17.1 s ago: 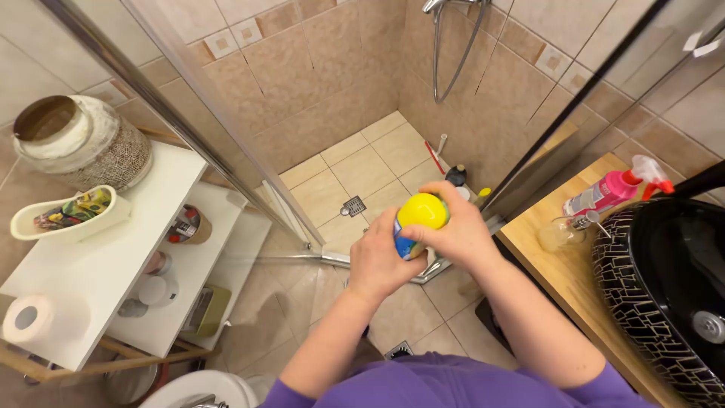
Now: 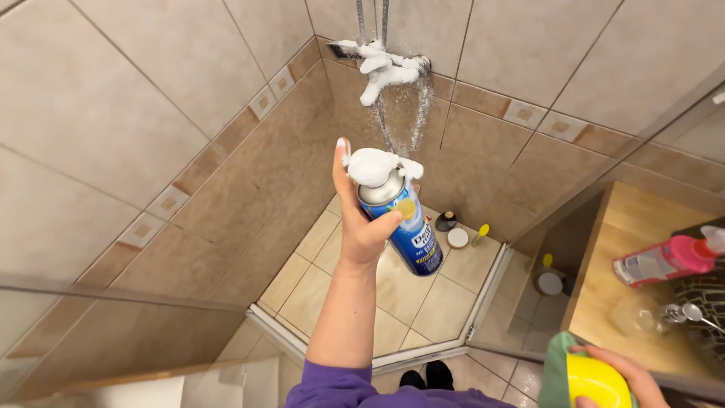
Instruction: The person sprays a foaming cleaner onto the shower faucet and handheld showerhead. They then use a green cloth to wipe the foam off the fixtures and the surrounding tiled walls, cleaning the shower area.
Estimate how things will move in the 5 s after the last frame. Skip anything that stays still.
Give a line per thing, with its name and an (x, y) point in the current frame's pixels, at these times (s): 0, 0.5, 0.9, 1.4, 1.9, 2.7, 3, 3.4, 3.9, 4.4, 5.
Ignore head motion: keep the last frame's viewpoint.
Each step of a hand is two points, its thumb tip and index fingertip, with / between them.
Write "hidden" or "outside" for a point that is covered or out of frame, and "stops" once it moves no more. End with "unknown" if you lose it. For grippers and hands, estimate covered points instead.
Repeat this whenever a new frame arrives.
blue foam cleaner spray can: (402, 221) (453, 350) outside hidden outside outside outside outside outside outside outside
yellow spray can cap: (596, 383) outside outside outside outside outside outside outside stops
green cleaning cloth: (555, 372) outside outside outside outside outside outside outside outside outside outside
left hand: (401, 212)/(344, 143) (445, 383)/(349, 211) outside unknown
right hand: (583, 400)/(587, 353) outside/(599, 407) outside outside outside outside outside outside outside outside outside

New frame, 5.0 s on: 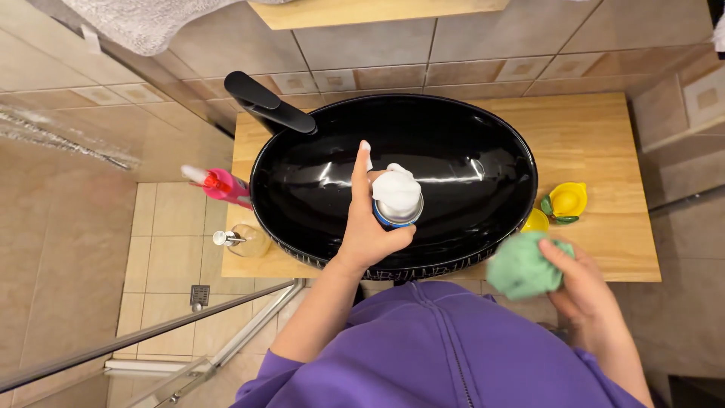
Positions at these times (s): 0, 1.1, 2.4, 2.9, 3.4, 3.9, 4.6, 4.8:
blue foam cleaner spray can: (398, 209) (398, 220) (352, 208) (390, 192) (404, 206) (366, 214) (419, 209) (423, 209)
green cleaning cloth: (526, 265) (435, 188) (448, 206) (482, 182) (468, 174) (471, 174) (490, 192) (469, 188)
left hand: (408, 227)/(362, 148) (421, 235)/(382, 149) (392, 193)/(378, 142) (408, 203)/(356, 141) (425, 221)/(380, 138) (421, 219)/(414, 150) (428, 228)/(382, 136) (434, 230)/(391, 136)
right hand: (534, 239)/(531, 237) (449, 160)/(427, 165) (463, 173)/(439, 174) (520, 157)/(483, 145) (455, 209)/(475, 147) (441, 183)/(475, 150) (491, 193)/(477, 170) (471, 192)/(457, 166)

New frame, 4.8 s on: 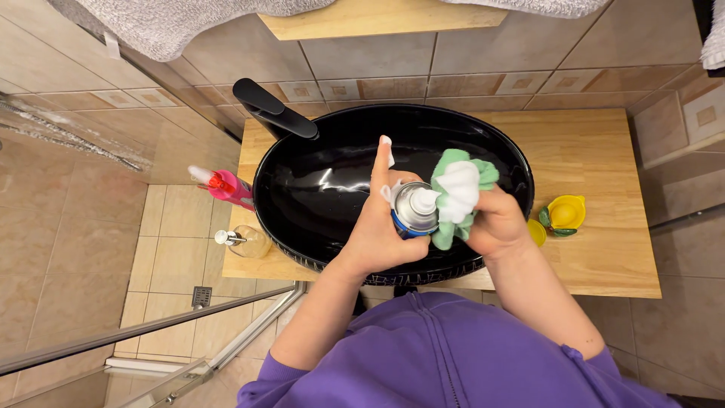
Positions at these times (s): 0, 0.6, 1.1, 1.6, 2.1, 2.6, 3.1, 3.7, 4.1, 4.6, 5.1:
blue foam cleaner spray can: (411, 212) (411, 201) (404, 191) (412, 196) (520, 203) (580, 245) (575, 243) (578, 243) (578, 243) (578, 243) hidden
green cleaning cloth: (460, 195) (450, 182) (456, 198) (487, 194) (596, 287) (632, 350) (620, 337) (575, 285) (450, 240) (285, 303) (152, 406)
left hand: (424, 234)/(384, 142) (421, 220)/(369, 138) (416, 213)/(361, 134) (422, 219)/(375, 137) (556, 255)/(522, 121) (599, 281)/(600, 188) (598, 275)/(593, 194) (562, 265)/(553, 230) (434, 240)/(425, 208) (252, 304)/(248, 287) outside
right hand: (462, 199)/(449, 173) (435, 209)/(437, 172) (460, 195)/(451, 195) (501, 183)/(490, 188) (620, 288)/(617, 275) (661, 352)/(658, 336) (644, 340)/(638, 322) (579, 291)/(581, 267) (454, 253)/(461, 220) (299, 300)/(297, 268) (164, 384)/(160, 362)

